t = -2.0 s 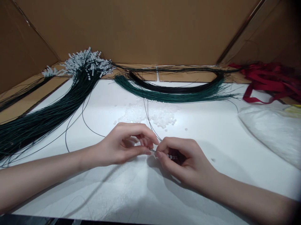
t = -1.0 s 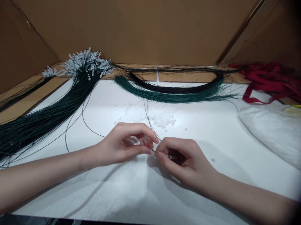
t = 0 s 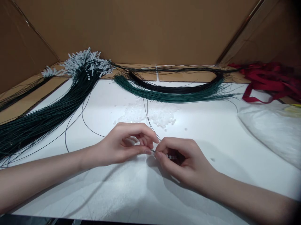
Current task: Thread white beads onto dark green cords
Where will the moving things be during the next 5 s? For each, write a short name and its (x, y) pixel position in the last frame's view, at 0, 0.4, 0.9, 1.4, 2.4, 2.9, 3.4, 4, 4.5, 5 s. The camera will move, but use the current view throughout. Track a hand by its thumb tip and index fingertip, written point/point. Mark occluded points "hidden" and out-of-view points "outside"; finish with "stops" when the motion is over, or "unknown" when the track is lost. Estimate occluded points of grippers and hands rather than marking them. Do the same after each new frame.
left hand: (151, 152)/(156, 145) (150, 152)/(156, 145) (150, 152)/(156, 145) (150, 151)/(156, 140) (150, 152)/(156, 142) (150, 151)/(155, 140) (149, 150)/(155, 139) (149, 152)/(156, 141) (152, 154)/(159, 146) (147, 148)/(159, 142)

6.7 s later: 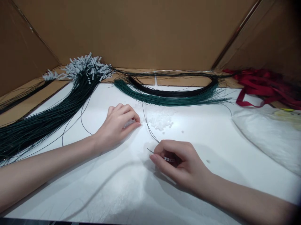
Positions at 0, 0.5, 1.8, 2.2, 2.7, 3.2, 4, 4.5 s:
dark green cord with white beads: (155, 154) (153, 147) (151, 148) stops
small white bead: (141, 123) (149, 140) (147, 145) (147, 145) (148, 146) (149, 149) (148, 149) (147, 147)
left hand: (139, 122)/(137, 124) (146, 142)/(148, 138) (147, 147)/(149, 137) (147, 147)/(149, 137) (147, 148)/(150, 143) (147, 147)/(151, 148) (148, 150)/(146, 149) (147, 150)/(145, 145)
right hand: (153, 157)/(161, 167) (156, 151)/(156, 162) (155, 153)/(156, 165) (155, 153)/(156, 164) (155, 153)/(154, 164) stops

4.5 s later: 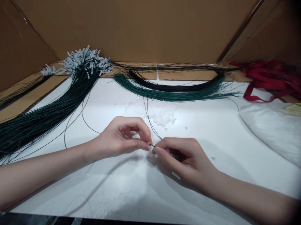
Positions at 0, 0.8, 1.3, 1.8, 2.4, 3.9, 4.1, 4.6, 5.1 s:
dark green cord with white beads: (154, 146) (154, 149) (153, 151) (154, 151) (156, 151) (159, 154) (158, 155) (158, 156) (154, 150)
small white bead: (149, 144) (149, 146) (150, 149) (151, 150) (153, 149) hidden hidden hidden hidden
left hand: (150, 147)/(147, 142) (151, 149)/(151, 147) (152, 152)/(154, 147) (153, 152)/(156, 148) (147, 153)/(158, 150) (143, 121)/(142, 118) (142, 120)/(139, 121) (141, 119)/(139, 118) (141, 116)/(141, 120)
right hand: (158, 150)/(156, 161) (158, 154)/(160, 166) (158, 155)/(160, 168) (157, 155)/(159, 167) (159, 156)/(164, 164) (160, 160)/(161, 162) (157, 161)/(161, 161) (154, 161)/(161, 162) (158, 153)/(162, 163)

